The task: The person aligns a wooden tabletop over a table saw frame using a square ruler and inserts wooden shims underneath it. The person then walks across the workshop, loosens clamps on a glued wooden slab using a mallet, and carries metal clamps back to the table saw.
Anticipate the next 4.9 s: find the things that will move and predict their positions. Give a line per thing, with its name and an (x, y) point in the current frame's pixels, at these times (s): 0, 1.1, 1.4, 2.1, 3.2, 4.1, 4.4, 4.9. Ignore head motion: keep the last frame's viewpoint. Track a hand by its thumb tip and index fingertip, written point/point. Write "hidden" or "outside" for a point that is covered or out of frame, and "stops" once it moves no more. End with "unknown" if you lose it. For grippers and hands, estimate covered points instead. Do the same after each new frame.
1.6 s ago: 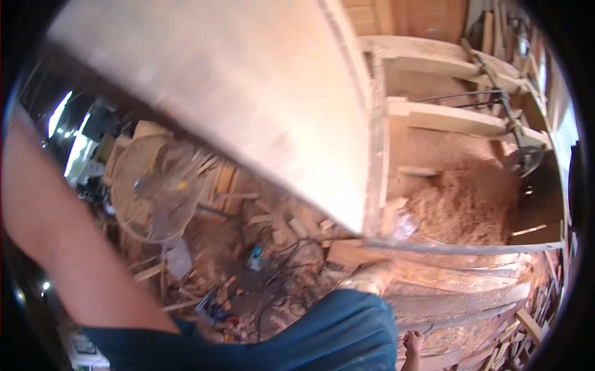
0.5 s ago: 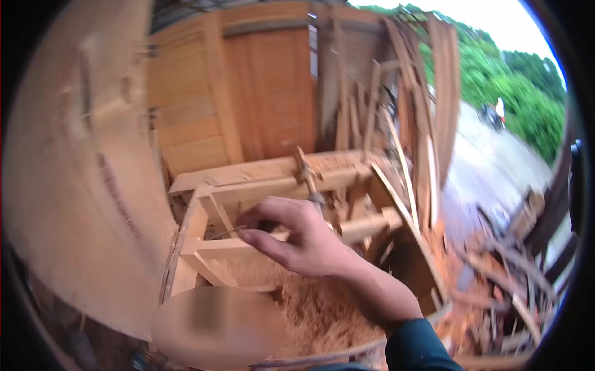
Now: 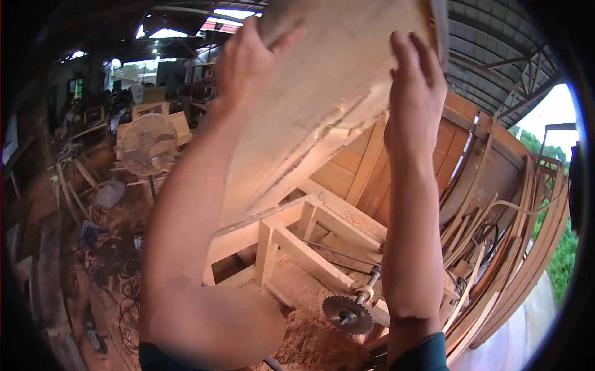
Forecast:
slotted wooden tabletop: (311, 97) (353, 312) (343, 311) (337, 310) (307, 320) stops
metal try square: hidden hidden hidden hidden hidden outside outside (381, 301)
left hand: (301, 34)/(252, 21) (296, 345)/(298, 356) (295, 348)/(293, 358) (288, 352)/(285, 362) unknown
right hand: (402, 37)/(408, 37) outside outside outside outside outside outside (395, 313)/(394, 315)

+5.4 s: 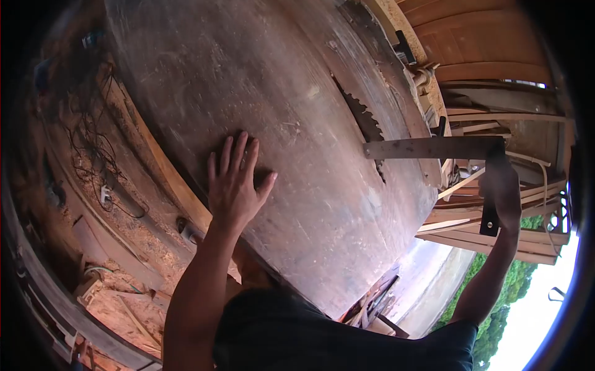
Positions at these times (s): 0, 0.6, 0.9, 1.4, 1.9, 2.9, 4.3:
metal try square: (456, 148) (454, 144) (448, 180) (329, 251) (332, 239) stops
long pale wooden strip: (462, 183) (462, 183) (462, 183) (462, 183) (462, 183) (462, 183) (453, 173)
left hand: (270, 175)/(254, 141) (269, 174)/(254, 140) (271, 172)/(260, 142) (267, 174)/(259, 147) (327, 282)/(328, 273) (373, 290)/(386, 282) (430, 207)/(430, 197)
right hand: (490, 166)/(487, 165) (489, 160)/(486, 161) (471, 213)/(472, 200) (324, 302)/(339, 291) (245, 344)/(243, 346) (313, 347)/(309, 347) (426, 260)/(423, 259)

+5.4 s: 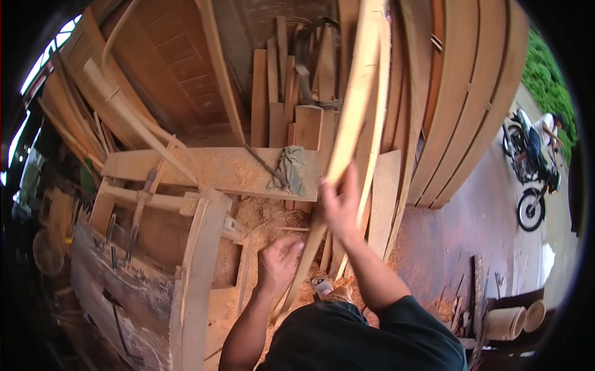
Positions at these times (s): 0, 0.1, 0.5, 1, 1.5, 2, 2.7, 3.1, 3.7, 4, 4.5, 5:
long pale wooden strip: (342, 153) (367, 145) (395, 141) (405, 115) (418, 118) hidden hidden hidden hidden hidden hidden hidden
reddish wooden shim: (290, 136) (290, 136) (290, 136) (290, 136) (290, 136) (290, 136) (283, 146) (279, 141) (276, 144) (279, 145) (259, 124) (230, 155)
left hand: (300, 244)/(297, 240) (290, 270)/(289, 271) (264, 327)/(265, 329) (273, 322)/(267, 320) (270, 273)/(267, 270) (275, 128)/(275, 131) (284, 130)/(282, 123) (275, 131)/(278, 127) (272, 132)/(270, 127) (280, 136)/(280, 129) (256, 116)/(251, 111) (194, 162)/(176, 160)
right hand: (322, 179)/(334, 164) (349, 157)/(364, 142) (396, 96)/(408, 89) (409, 38)/(420, 37) (414, 59)/(425, 57) (409, 98)/(414, 97) (381, 115)/(410, 116) (382, 115)/(410, 117) (381, 115)/(407, 115) (380, 114)/(405, 114) (374, 128)/(396, 130) (259, 173)/(265, 173)

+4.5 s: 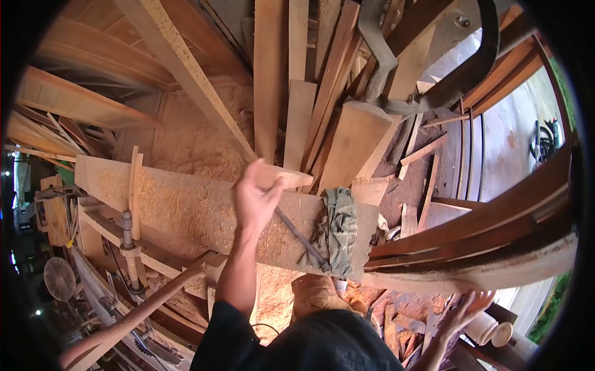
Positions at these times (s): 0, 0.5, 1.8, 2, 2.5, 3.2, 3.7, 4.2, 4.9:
slotted wooden tabletop: (121, 339) (121, 339) (121, 339) (121, 339) (121, 339) (166, 345) (165, 346) (176, 358) (177, 355)
reddish wooden shim: (284, 178) (256, 318) outside outside outside outside outside outside outside
left hand: (280, 182)/(265, 161) outside outside outside outside outside outside outside outside
right hand: (476, 293)/(492, 290) (309, 339)/(310, 312) outside outside outside outside outside outside outside

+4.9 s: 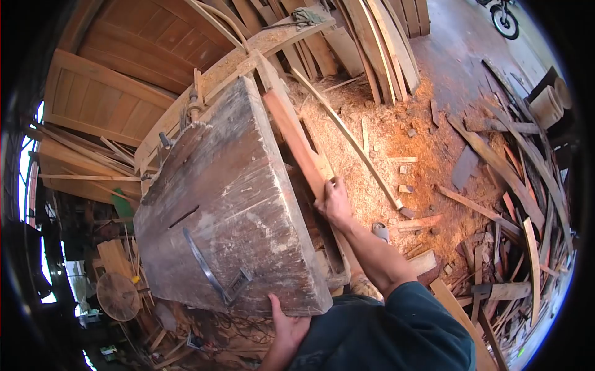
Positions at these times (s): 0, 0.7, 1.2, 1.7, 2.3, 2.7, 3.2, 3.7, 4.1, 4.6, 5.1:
slotted wooden tabletop: (223, 218) (228, 214) (220, 227) (216, 229) (215, 240) stops
metal try square: (212, 276) (212, 276) (212, 276) (212, 276) (210, 280) (151, 246) (132, 219) (133, 214) (142, 207) (204, 283) (205, 280)
reddish wooden shim: (311, 172) (299, 186) hidden hidden hidden hidden hidden hidden hidden hidden hidden
left hand: (269, 294)/(295, 287) (268, 293)/(292, 286) (249, 297)/(273, 282) (249, 298)/(270, 285) (225, 311)/(235, 309) (185, 298)/(191, 308) (190, 296)/(194, 307) unknown
right hand: (319, 202)/(328, 184) (304, 201)/(323, 185) (335, 226)/(344, 211) (291, 253)/(303, 221) (232, 294)/(215, 282) (153, 262)/(154, 254) (113, 223)/(115, 221) (114, 219)/(117, 216) (117, 211)/(125, 210) (221, 309)/(211, 294) (208, 334)/(204, 325)

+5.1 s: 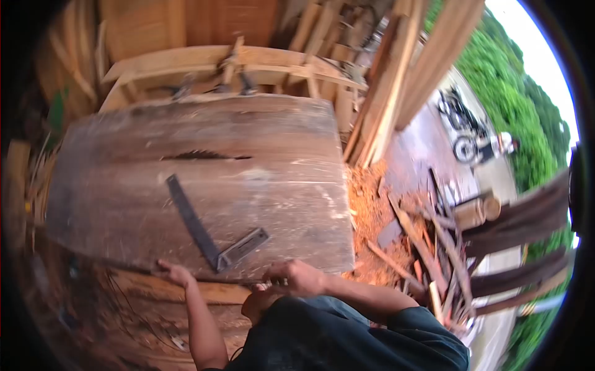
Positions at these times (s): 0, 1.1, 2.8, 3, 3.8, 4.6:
slotted wooden tabletop: (205, 185) (205, 185) (205, 185) (205, 185) (205, 185) (219, 194)
short pale wooden shim: (322, 186) (322, 186) (322, 186) (327, 181) (360, 145) (353, 151)
left hand: (158, 262)/(152, 275) (352, 224)/(344, 213) unknown
right hand: (272, 293)/(264, 281) (471, 232)/(468, 228) unknown

